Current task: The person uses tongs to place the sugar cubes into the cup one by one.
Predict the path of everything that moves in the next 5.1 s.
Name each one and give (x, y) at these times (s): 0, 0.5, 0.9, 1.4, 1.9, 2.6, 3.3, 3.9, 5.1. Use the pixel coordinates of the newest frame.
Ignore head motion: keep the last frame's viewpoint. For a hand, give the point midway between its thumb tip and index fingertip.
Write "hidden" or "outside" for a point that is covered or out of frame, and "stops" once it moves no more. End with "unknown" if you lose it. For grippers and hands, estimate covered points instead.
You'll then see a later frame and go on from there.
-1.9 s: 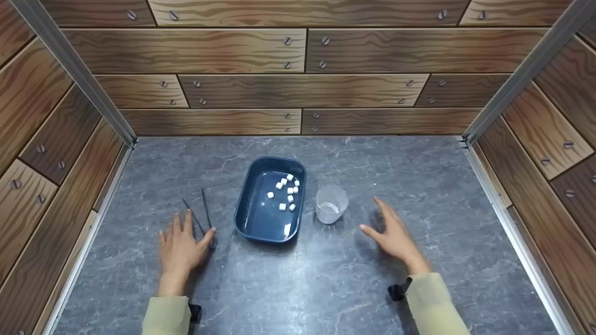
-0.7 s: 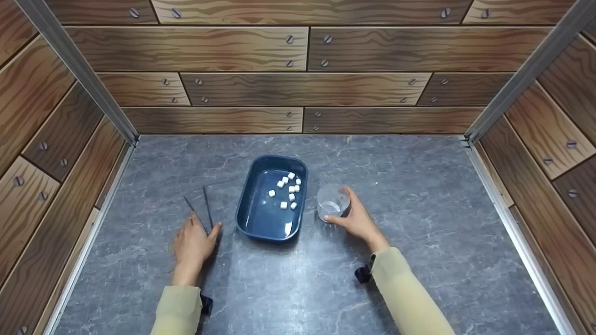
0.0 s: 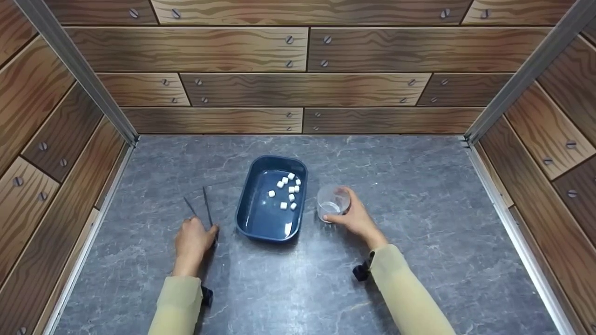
dark metal tongs: (202, 215) (202, 215) (199, 214) (198, 214) (198, 212) (196, 211) (202, 200) (228, 196) (259, 212)
left hand: (220, 230) (220, 231) (216, 233) (215, 234) (208, 231) (203, 227) (209, 218) (232, 211) (256, 225)

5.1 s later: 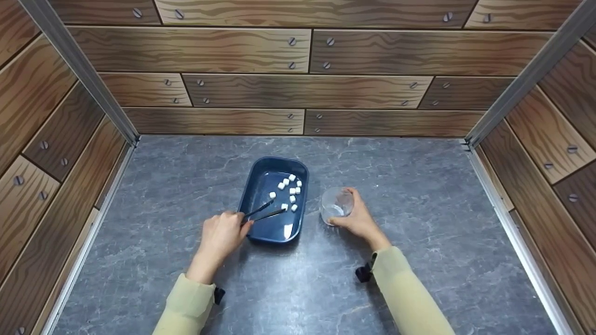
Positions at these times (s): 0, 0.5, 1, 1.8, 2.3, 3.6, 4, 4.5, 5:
dark metal tongs: (260, 213) (262, 214) (266, 213) (267, 212) (264, 212) (290, 201) (308, 203) (316, 207) (293, 202)
white sugar cube: (284, 206) (284, 206) (284, 206) (283, 206) (281, 203) (309, 189) (326, 194) (330, 206) (330, 206)
left hand: (257, 226) (259, 226) (265, 221) (266, 221) (263, 222) (286, 215) (302, 217) (309, 218) (287, 216)

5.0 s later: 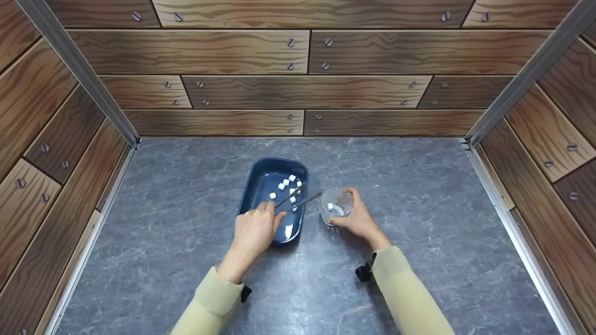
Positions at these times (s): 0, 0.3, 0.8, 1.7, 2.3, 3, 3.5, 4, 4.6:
dark metal tongs: (293, 203) (276, 198) (263, 198) (260, 203) stops
left hand: (287, 216) (273, 214) (260, 215) stops

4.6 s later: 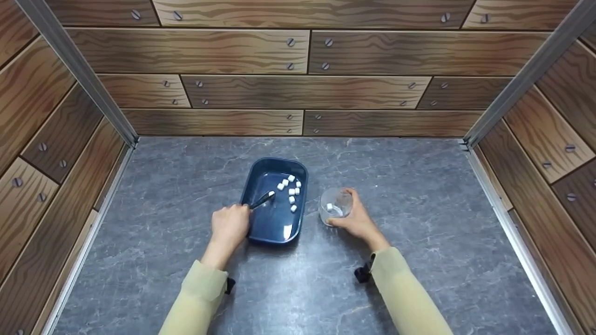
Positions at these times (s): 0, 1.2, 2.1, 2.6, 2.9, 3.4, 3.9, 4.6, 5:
dark metal tongs: (258, 203) (284, 196) (314, 208) (303, 203) (284, 202) (271, 211) (275, 217) stops
white sugar cube: (271, 194) (302, 182) (331, 199) hidden hidden hidden (328, 214) stops
left hand: (259, 216) (282, 210) (308, 220) (296, 218) (282, 215) (270, 224) (273, 230) (277, 228) (278, 228)

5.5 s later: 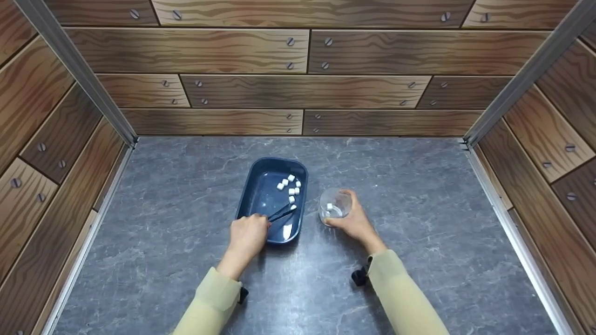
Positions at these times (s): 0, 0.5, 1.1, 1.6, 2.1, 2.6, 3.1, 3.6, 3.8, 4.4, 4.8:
dark metal tongs: (278, 215) (277, 214) (275, 213) (274, 209) (281, 205) (300, 206) (313, 209) (316, 211) (312, 211) (280, 204) (271, 207)
white sugar cube: (293, 207) (291, 205) (289, 204) (289, 197) (299, 191) (318, 193) (332, 196) (336, 214) stops
left hand: (277, 227) (276, 227) (274, 227) (272, 223) (279, 220) (294, 221) (307, 222) (310, 224) (305, 224) (278, 220) (271, 222)

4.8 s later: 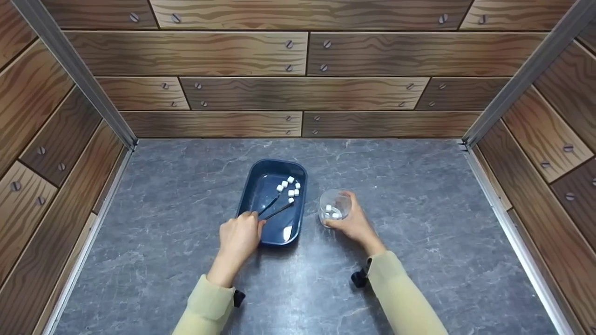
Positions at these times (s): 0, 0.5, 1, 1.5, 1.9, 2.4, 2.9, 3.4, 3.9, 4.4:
dark metal tongs: (271, 208) (272, 210) (273, 209) (278, 210) (279, 208) (278, 210) (276, 212) (274, 210) (277, 205) (289, 202)
white sugar cube: (291, 200) (291, 200) (291, 200) (291, 200) (291, 200) (292, 200) (288, 202) (286, 200) (291, 194) (306, 189)
left hand: (270, 224) (270, 225) (271, 225) (277, 224) (279, 222) (279, 222) (277, 224) (274, 223) (277, 220) (288, 217)

